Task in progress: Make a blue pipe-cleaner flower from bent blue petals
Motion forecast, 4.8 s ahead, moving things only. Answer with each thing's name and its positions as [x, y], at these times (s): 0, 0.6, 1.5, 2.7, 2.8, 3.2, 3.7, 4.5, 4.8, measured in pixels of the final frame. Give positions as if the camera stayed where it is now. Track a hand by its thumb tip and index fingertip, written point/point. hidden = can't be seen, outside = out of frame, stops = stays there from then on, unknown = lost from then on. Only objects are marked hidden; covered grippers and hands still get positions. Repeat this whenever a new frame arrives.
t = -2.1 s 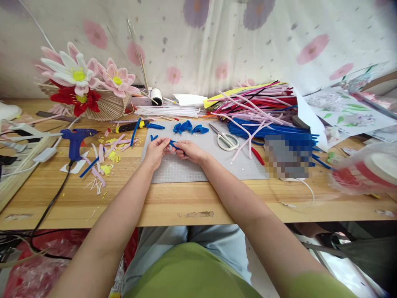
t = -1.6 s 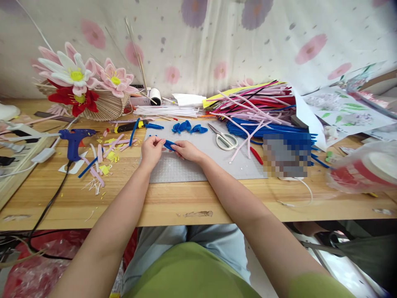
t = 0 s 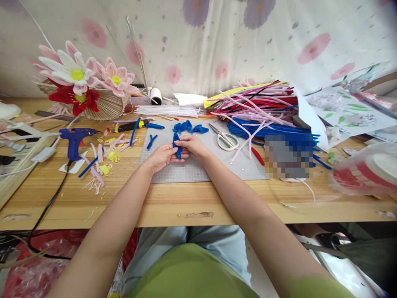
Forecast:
left hand: [179, 149]/[183, 150] [181, 150]/[184, 148] [183, 151]/[175, 142] [182, 152]/[178, 151] [182, 152]/[178, 152] [183, 156]/[180, 158] [180, 146]/[177, 145] [182, 145]/[182, 147] [181, 146]/[180, 147]

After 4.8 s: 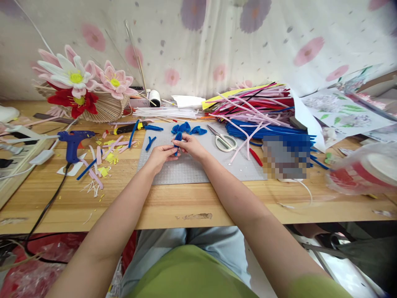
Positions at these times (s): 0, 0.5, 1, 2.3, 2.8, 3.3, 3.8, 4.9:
blue pipe-cleaner petal: [177, 142] [169, 135] [172, 137] [180, 146] [176, 143] [176, 143] [179, 143] [175, 141]
left hand: [180, 148]/[179, 148] [168, 143]/[171, 141] [173, 143]/[173, 145] [184, 153]/[181, 155] [180, 148]/[177, 150] [179, 149]/[171, 142] [183, 155]/[174, 141] [174, 145]/[166, 139]
right hand: [173, 140]/[176, 143] [173, 144]/[176, 146] [172, 145]/[177, 147] [176, 143]/[186, 147] [174, 142]/[179, 148] [172, 143]/[176, 147] [174, 144]/[180, 145] [173, 145]/[175, 143]

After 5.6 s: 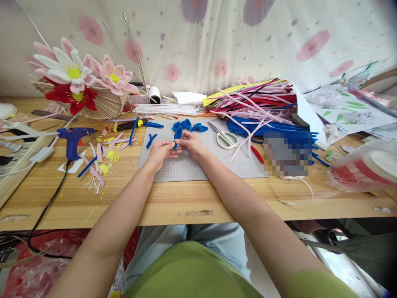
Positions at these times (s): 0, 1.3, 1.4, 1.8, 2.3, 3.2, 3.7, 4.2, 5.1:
blue pipe-cleaner petal: [177, 137] [179, 136] [179, 136] [178, 137] [179, 138] [181, 137] [181, 137] [176, 141] [168, 138]
left hand: [175, 144]/[176, 146] [175, 142]/[174, 143] [175, 143]/[174, 143] [177, 148]/[177, 148] [177, 145]/[177, 148] [180, 147]/[178, 146] [177, 146]/[177, 148] [178, 148]/[174, 149] [170, 134]/[165, 137]

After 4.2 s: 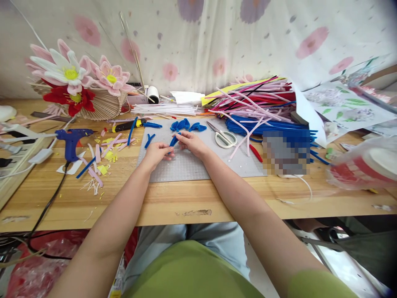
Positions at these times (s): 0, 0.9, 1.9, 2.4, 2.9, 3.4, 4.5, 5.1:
blue pipe-cleaner petal: [174, 141] [166, 138] [166, 137] [174, 138] [179, 140] stops
left hand: [176, 148]/[173, 149] [168, 134]/[163, 137] [173, 134]/[173, 138] [171, 135]/[169, 139] [181, 146]/[179, 146] [178, 144]/[176, 146] [172, 142]/[173, 144] [171, 142]/[172, 145]
right hand: [175, 136]/[176, 139] [169, 137]/[175, 143] [171, 134]/[176, 140] [177, 133]/[186, 138] [170, 141]/[172, 143] [172, 139]/[177, 143] stops

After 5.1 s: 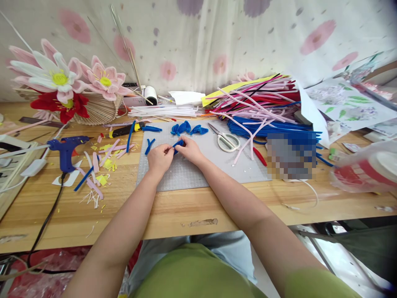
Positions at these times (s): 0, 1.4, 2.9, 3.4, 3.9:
right hand: [176, 147]/[178, 146] [176, 143]/[179, 137] [178, 139]/[182, 139] [175, 142]/[181, 147] [171, 139]/[176, 141]

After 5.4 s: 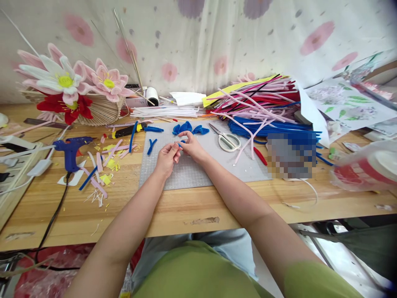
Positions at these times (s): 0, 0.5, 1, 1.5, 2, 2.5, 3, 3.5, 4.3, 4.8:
left hand: [180, 142]/[180, 150] [185, 150]/[185, 150] [181, 146]/[180, 150] [178, 146]/[176, 150] [176, 142]/[174, 148] [175, 143]/[173, 147] [174, 143]/[173, 148] [174, 144]/[173, 148] [174, 143]/[173, 148] [177, 142]/[176, 149]
right hand: [173, 142]/[179, 137] [181, 139]/[181, 140] [176, 140]/[177, 147] [174, 140]/[183, 153] [175, 140]/[180, 153] [176, 142]/[182, 150] [177, 144]/[183, 146] [177, 143]/[181, 146] [176, 143]/[181, 146] [179, 138]/[181, 140]

